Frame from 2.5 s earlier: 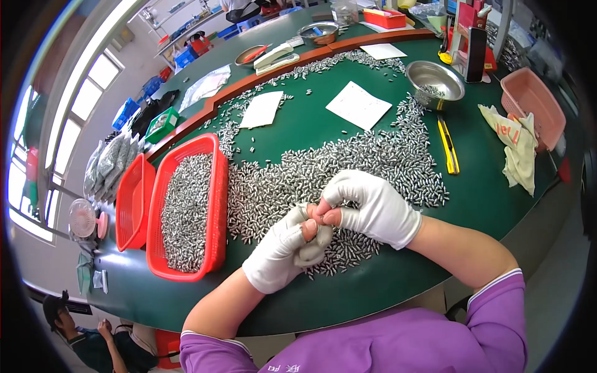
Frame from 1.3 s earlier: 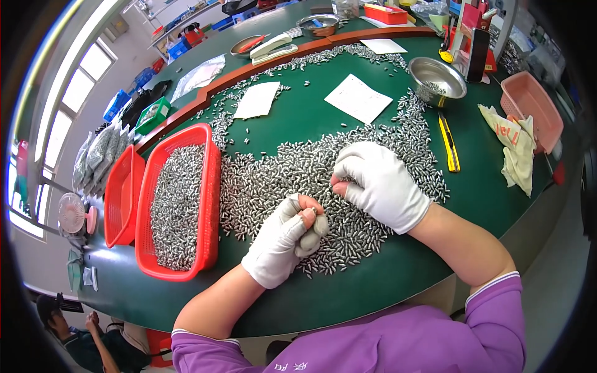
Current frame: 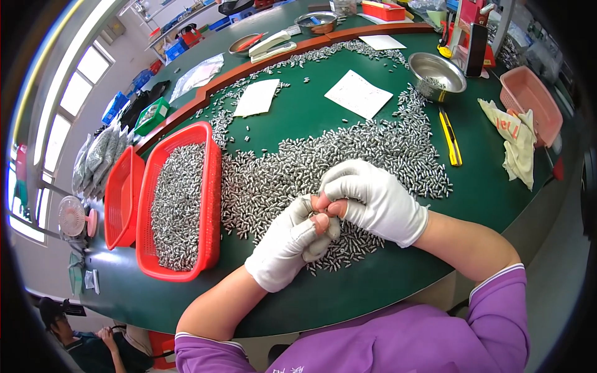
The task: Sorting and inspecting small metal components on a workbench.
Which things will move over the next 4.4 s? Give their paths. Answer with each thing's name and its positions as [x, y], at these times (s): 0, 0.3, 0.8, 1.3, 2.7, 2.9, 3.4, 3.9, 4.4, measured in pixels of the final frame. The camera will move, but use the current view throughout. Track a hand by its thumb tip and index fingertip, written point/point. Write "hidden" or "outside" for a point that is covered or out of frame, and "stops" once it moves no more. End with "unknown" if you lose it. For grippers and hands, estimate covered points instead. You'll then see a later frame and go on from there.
handful of small metal parts: [315, 214] [317, 211] [313, 207] [315, 208] [308, 205] [308, 205] [314, 213] [319, 210] [317, 208]
left hand: [328, 215]/[332, 212] [317, 208]/[322, 212] [306, 199]/[321, 211] [310, 206]/[322, 211] [300, 199]/[316, 201] [301, 199]/[317, 197] [321, 212]/[322, 209] [317, 206]/[324, 208] [313, 203]/[323, 210]
right hand: [328, 214]/[324, 202] [340, 185]/[333, 167] [346, 188]/[348, 180] [341, 192]/[338, 179] [346, 201]/[344, 192] [345, 201]/[343, 191] [332, 212]/[328, 200] [335, 207]/[330, 197] [341, 191]/[337, 181]

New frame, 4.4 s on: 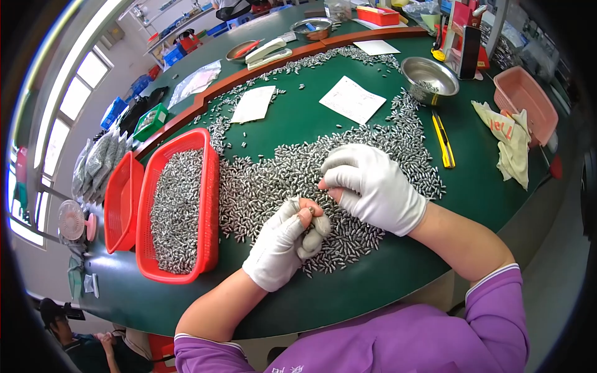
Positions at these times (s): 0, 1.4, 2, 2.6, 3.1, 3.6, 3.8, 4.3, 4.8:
left hand: [307, 207]/[317, 213] [299, 202]/[309, 203] [302, 203]/[309, 203] [309, 207]/[315, 206] [318, 217]/[316, 213] [318, 219]/[316, 218] [317, 217]/[318, 217] [311, 210]/[317, 213] [308, 208]/[314, 215]
right hand: [334, 195]/[330, 185] [346, 198]/[343, 191] [341, 202]/[336, 193] [329, 209]/[326, 199] [329, 216]/[327, 203] [329, 218]/[338, 209] [332, 200]/[341, 192] [356, 146]/[360, 135] [332, 205]/[327, 189]

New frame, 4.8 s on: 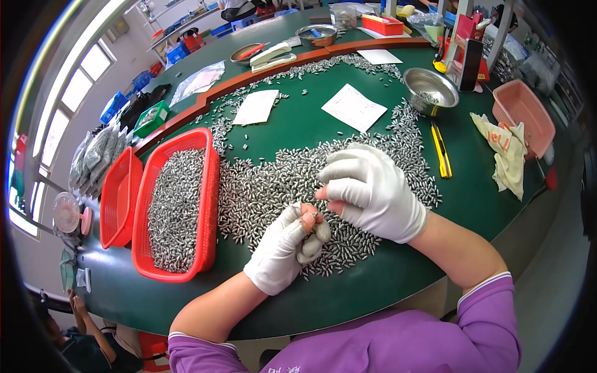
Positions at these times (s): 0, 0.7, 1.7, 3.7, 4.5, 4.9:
handful of small metal parts: [314, 216] [315, 221] [318, 224] [302, 217] [314, 220] [316, 222]
left hand: [309, 212]/[314, 218] [316, 217]/[319, 221] [314, 220]/[313, 222] [294, 208]/[308, 212] [316, 219]/[318, 218] [317, 221]/[316, 218]
right hand: [332, 209]/[329, 194] [328, 221]/[327, 208] [328, 226]/[332, 215] [342, 207]/[342, 196] [326, 216]/[331, 202] [326, 228]/[325, 213]

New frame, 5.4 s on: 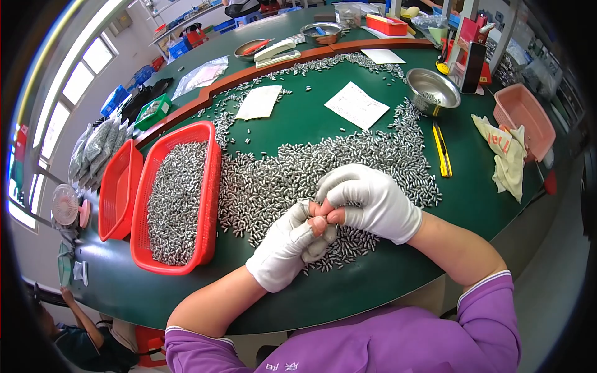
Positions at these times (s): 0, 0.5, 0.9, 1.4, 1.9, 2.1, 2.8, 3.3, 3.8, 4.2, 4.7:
yellow utility knife: [442, 151] [442, 151] [442, 151] [442, 151] [442, 151] [442, 151] [439, 147] [444, 242] [386, 286] [379, 289] [373, 290]
handful of small metal parts: [317, 217] [318, 217] [316, 214] [317, 212] [204, 171] [163, 163] hidden hidden hidden hidden hidden
left hand: [319, 216]/[322, 218] [316, 213]/[323, 216] [315, 209]/[319, 214] [312, 211]/[317, 211] [193, 157]/[201, 159] [169, 163]/[172, 162] [324, 244]/[327, 243] [351, 281]/[354, 276] [348, 281]/[356, 275] [346, 281]/[351, 279] [345, 283]/[345, 283]
right hand: [329, 223]/[330, 207] [328, 219]/[325, 206] [336, 194]/[336, 184] [334, 204]/[332, 195] [349, 159]/[344, 150] [350, 149]/[347, 140] [432, 144]/[441, 141] [445, 259]/[450, 233] [406, 311]/[392, 285] [398, 315]/[386, 289] [398, 318]/[382, 291]

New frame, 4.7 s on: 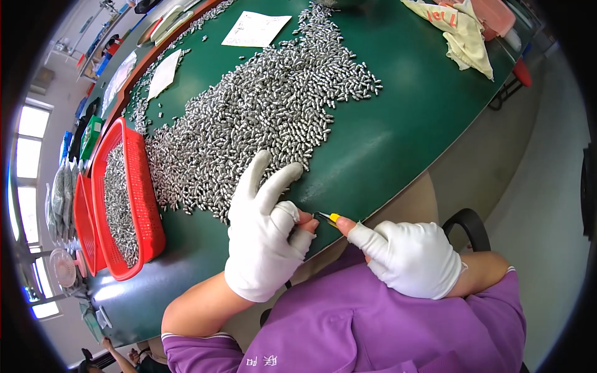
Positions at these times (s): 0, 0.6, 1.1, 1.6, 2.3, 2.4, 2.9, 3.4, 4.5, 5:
yellow utility knife: [334, 220] [336, 221] [338, 217] [384, 36] [378, 41] stops
small silver metal part: [314, 216] [315, 218] [317, 217] [215, 143] hidden hidden hidden hidden hidden hidden
left hand: [297, 221]/[288, 222] [299, 222]/[290, 222] [301, 223]/[297, 219] [210, 149]/[211, 138] [212, 149]/[215, 142] [213, 151]/[217, 145] [237, 154]/[240, 147] [229, 152]/[233, 151] [216, 148]/[234, 153] [215, 151]/[238, 153]
right hand: [380, 247]/[341, 219] [382, 244]/[341, 219] [378, 235]/[344, 207] [403, 53]/[385, 36] [274, 82]/[270, 74] [270, 83]/[265, 73] [248, 146]/[241, 138] [249, 148]/[239, 136] [269, 98]/[262, 86] [263, 104]/[253, 94]

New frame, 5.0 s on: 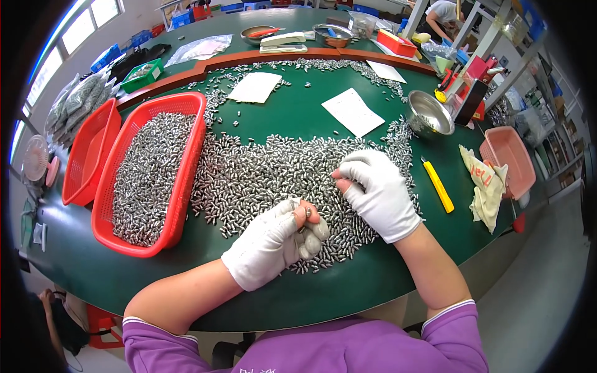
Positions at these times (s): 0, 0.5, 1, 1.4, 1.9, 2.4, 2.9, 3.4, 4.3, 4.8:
yellow utility knife: [437, 185] [437, 185] [437, 185] [437, 185] [437, 185] [433, 176] [387, 207] [353, 232] [361, 223] [352, 232]
left hand: [301, 206]/[312, 218] [307, 206]/[316, 225] [308, 213]/[316, 236] [312, 215]/[318, 224] [316, 217]/[314, 221] [313, 213]/[313, 218] [308, 212]/[307, 215] [314, 214]/[314, 220] stops
right hand: [341, 186]/[340, 175] [320, 223]/[319, 210] [323, 229]/[323, 214] [323, 225]/[326, 211] [338, 195]/[337, 181] [433, 185]/[444, 172] [395, 220]/[399, 197] [369, 243]/[359, 222] [374, 240]/[371, 217] [368, 245]/[362, 224]

